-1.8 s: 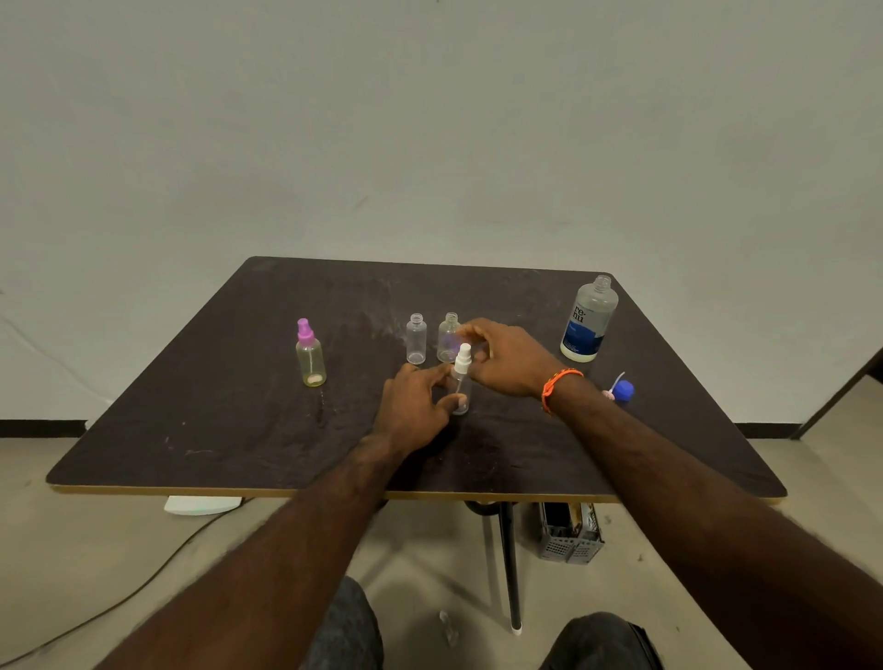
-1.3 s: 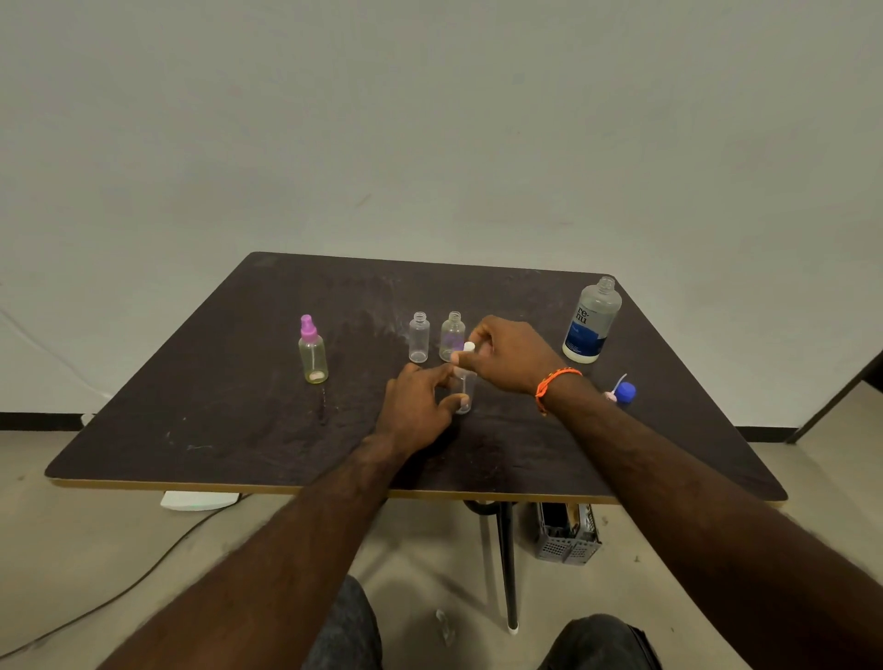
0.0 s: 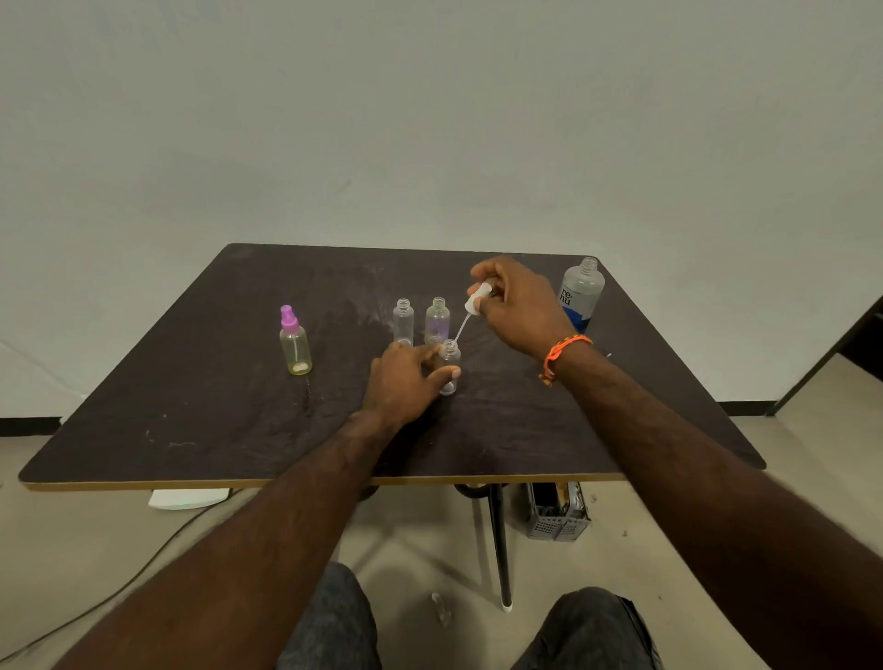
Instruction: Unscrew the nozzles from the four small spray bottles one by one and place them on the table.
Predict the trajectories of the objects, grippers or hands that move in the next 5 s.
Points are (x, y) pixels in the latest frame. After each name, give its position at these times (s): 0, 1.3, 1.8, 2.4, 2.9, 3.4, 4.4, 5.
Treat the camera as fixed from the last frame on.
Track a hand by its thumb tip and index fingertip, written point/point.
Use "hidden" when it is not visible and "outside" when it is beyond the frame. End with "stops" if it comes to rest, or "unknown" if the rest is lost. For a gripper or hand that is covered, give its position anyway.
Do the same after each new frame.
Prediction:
small clear bottle: (448, 367) (475, 367) (470, 366) (377, 343) (371, 327) stops
white spray nozzle: (477, 300) hidden hidden (564, 378) stops
small yellowish bottle: (295, 351) (295, 351) (295, 351) (295, 351) (295, 351) (295, 351) (410, 375) (442, 376)
purple spray nozzle: (288, 316) (288, 316) (288, 316) (288, 316) (288, 316) (288, 316) (409, 343) (445, 339)
left hand: (461, 363)/(446, 360) (482, 366)/(473, 355) (476, 368)/(464, 352) (381, 352)/(372, 350) (373, 339)/(368, 343) (329, 362)/(316, 363) (423, 382)/(410, 364) (453, 383)/(441, 372)
right hand: (485, 297)/(476, 274) (553, 382)/(560, 373) (525, 370)/(528, 370) (397, 378)/(383, 345) (385, 370)/(369, 342) (379, 373)/(363, 347) (427, 379)/(415, 358) (432, 341)/(445, 341)

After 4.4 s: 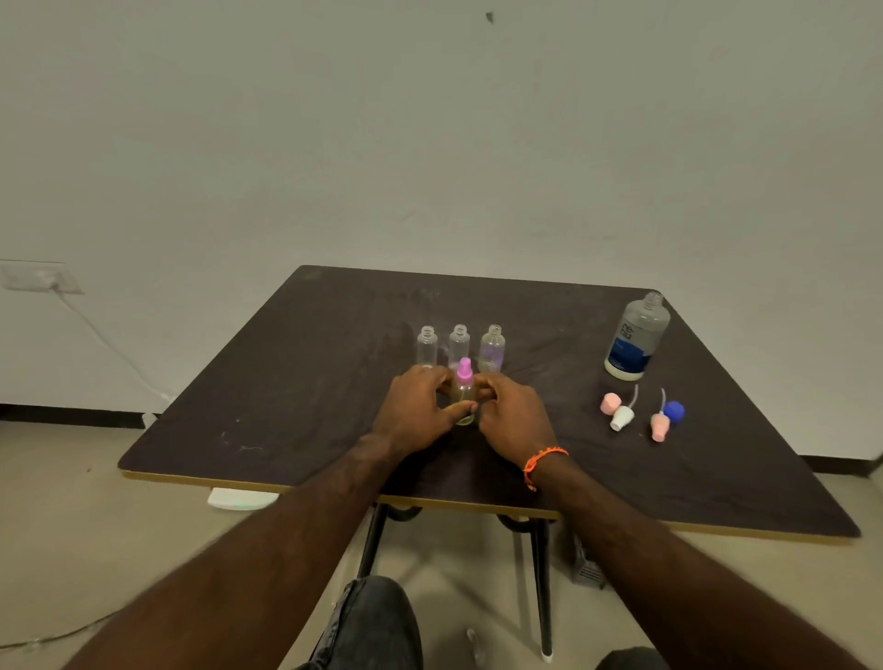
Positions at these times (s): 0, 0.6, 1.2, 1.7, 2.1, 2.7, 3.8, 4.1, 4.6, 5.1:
small yellowish bottle: (464, 401) (495, 404) (495, 404) (494, 406) (493, 403) (508, 398) (510, 399) (470, 400) (426, 392) (454, 395)
purple spray nozzle: (465, 369) (501, 367) (500, 370) (500, 367) (502, 368) (641, 383) (638, 422) (638, 430) stops
left hand: (476, 409)/(463, 389) (505, 411)/(493, 399) (507, 407)/(492, 403) (505, 407)/(491, 403) (505, 408)/(492, 402) (517, 406)/(504, 394) (516, 409)/(507, 394) (472, 412)/(466, 398) (431, 406)/(428, 393) (457, 399)/(433, 358)
right hand: (480, 406)/(469, 384) (488, 368)/(500, 369) (495, 383)/(485, 361) (487, 377)/(493, 361) (493, 377)/(497, 365) (631, 382)/(644, 380) (566, 416)/(572, 361) (488, 425)/(481, 383) (445, 409)/(440, 375) (481, 409)/(479, 376)

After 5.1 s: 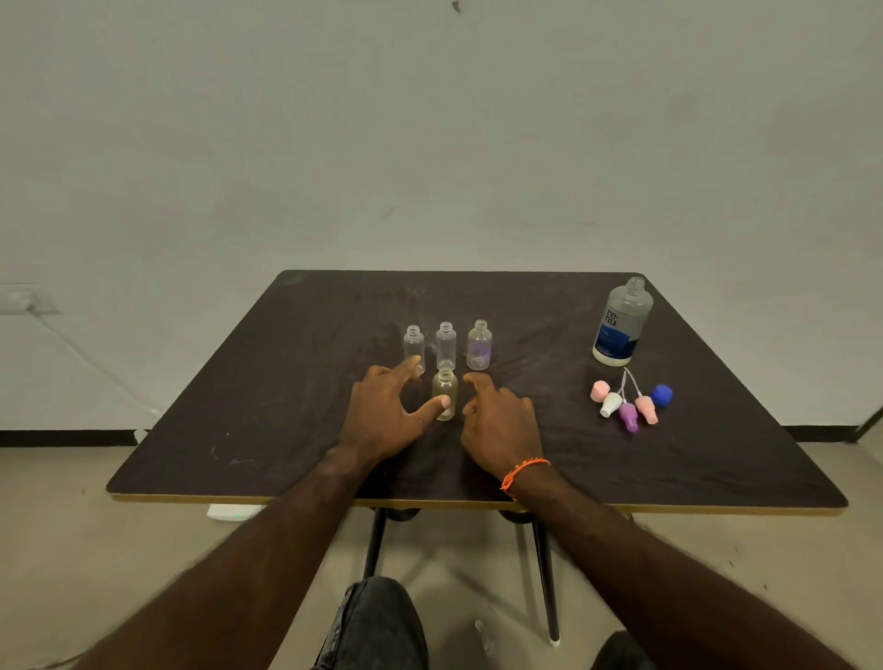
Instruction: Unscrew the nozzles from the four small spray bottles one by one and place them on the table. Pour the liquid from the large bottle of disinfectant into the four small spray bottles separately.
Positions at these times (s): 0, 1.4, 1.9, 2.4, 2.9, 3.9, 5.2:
large disinfectant bottle with blue label: (622, 323) (621, 312) (559, 333) (546, 377) (544, 379) (514, 364) (508, 387)
left hand: (447, 398)/(421, 358) (619, 320)/(614, 291) (559, 347)/(554, 318) (551, 393)/(531, 360) (469, 365)/(449, 322) (456, 400)/(435, 375) (449, 405)/(445, 367)
right hand: (472, 406)/(468, 373) (614, 312)/(625, 288) (554, 331)/(567, 302) (539, 381)/(552, 343) (539, 381)/(552, 345) (496, 384)/(514, 327) (501, 411)/(491, 349)

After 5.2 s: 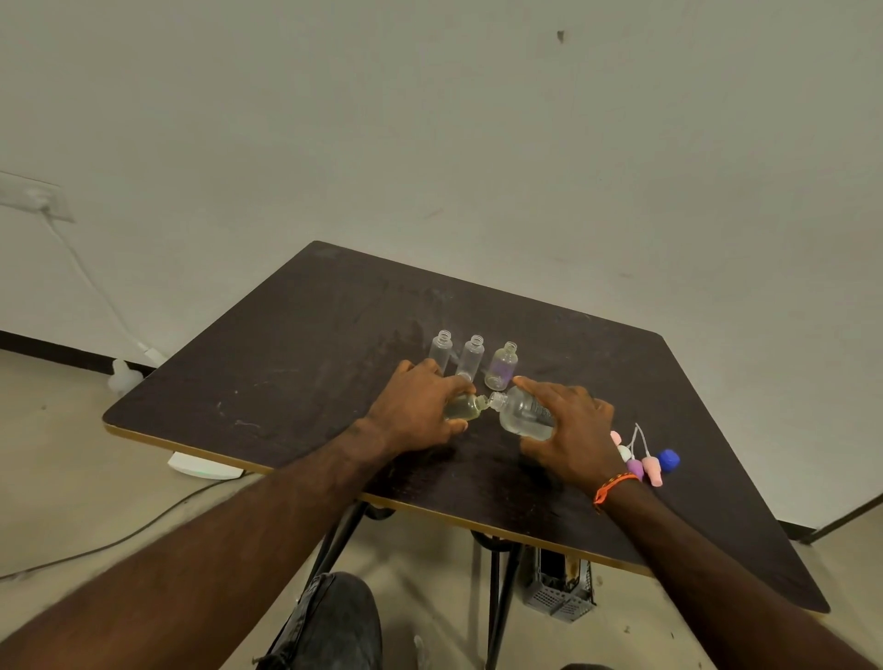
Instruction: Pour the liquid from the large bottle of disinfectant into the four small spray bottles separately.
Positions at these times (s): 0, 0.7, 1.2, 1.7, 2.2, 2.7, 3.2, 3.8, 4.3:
small yellowish bottle: (462, 407) (462, 407) (462, 406) (461, 407) (463, 407) (459, 402) (426, 390) (404, 347) hidden
left hand: (469, 418)/(472, 380) (467, 418)/(471, 381) (467, 418)/(471, 381) (466, 419)/(469, 379) (466, 420)/(469, 380) (466, 416)/(461, 376) (435, 393)/(421, 361) (412, 360)/(397, 335) (454, 355)/(432, 317)
right hand: (520, 437)/(523, 374) (522, 434)/(523, 372) (524, 431)/(524, 369) (523, 431)/(522, 368) (521, 429)/(522, 366) (510, 430)/(514, 369) (506, 415)/(539, 365) (517, 412)/(553, 368) (517, 413)/(555, 370)

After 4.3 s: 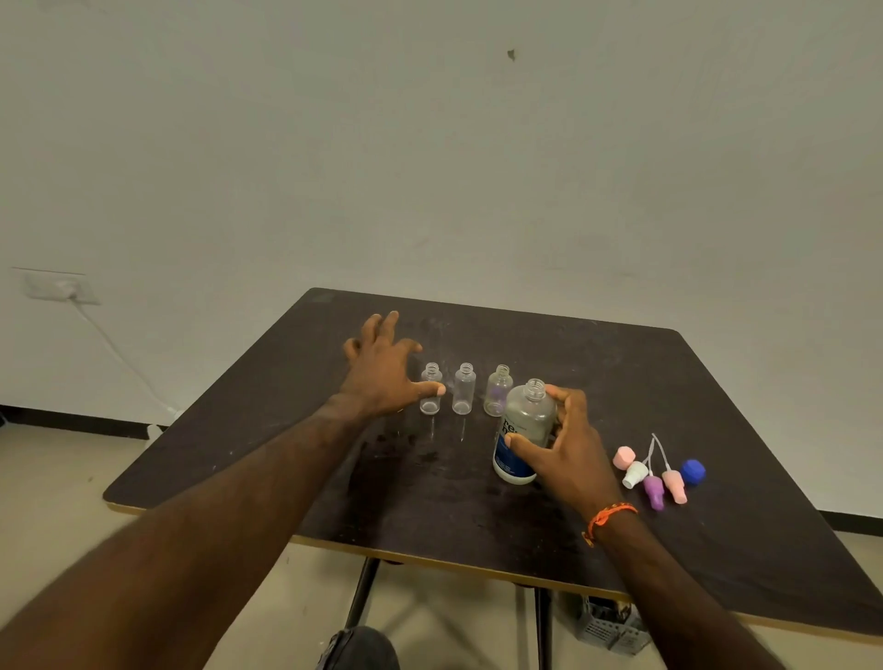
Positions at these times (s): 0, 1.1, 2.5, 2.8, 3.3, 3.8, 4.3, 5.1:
small clear bottle: (430, 388) (456, 441) (479, 453) (480, 454) (479, 455) (479, 455) (478, 455) (439, 429)
large disinfectant bottle with blue label: (524, 432) (527, 438) (561, 455) (562, 454) (564, 455) (562, 453) (561, 455) (529, 443)
left hand: (442, 387)/(418, 351) (466, 454)/(456, 423) (494, 464)/(491, 423) (494, 466)/(492, 424) (493, 466)/(491, 424) (493, 466)/(491, 423) (493, 467)/(490, 426) (450, 431)/(437, 414)
right hand: (508, 443)/(543, 391) (516, 450)/(542, 393) (549, 477)/(536, 409) (550, 477)/(535, 408) (552, 476)/(537, 408) (551, 474)/(536, 406) (549, 478)/(536, 409) (511, 450)/(541, 393)

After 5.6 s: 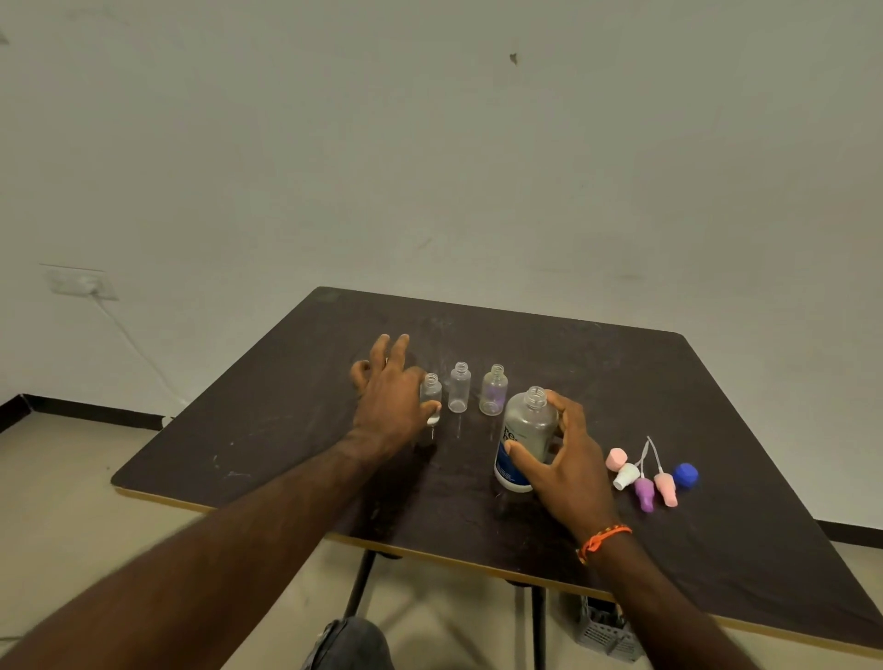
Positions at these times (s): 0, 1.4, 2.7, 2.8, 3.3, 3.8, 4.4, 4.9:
small clear bottle: (429, 399) hidden (414, 385) stops
small clear bottle: (458, 387) (470, 409) (458, 440) stops
left hand: (437, 404)/(423, 389) (480, 412)/(465, 396) (469, 443)/(462, 422) (471, 445)/(464, 425) (474, 449)/(468, 421) stops
right hand: (508, 446)/(542, 394) (509, 446)/(543, 395) (526, 466)/(516, 407) (524, 468)/(512, 407) (524, 467)/(505, 409) (527, 467)/(503, 407) stops

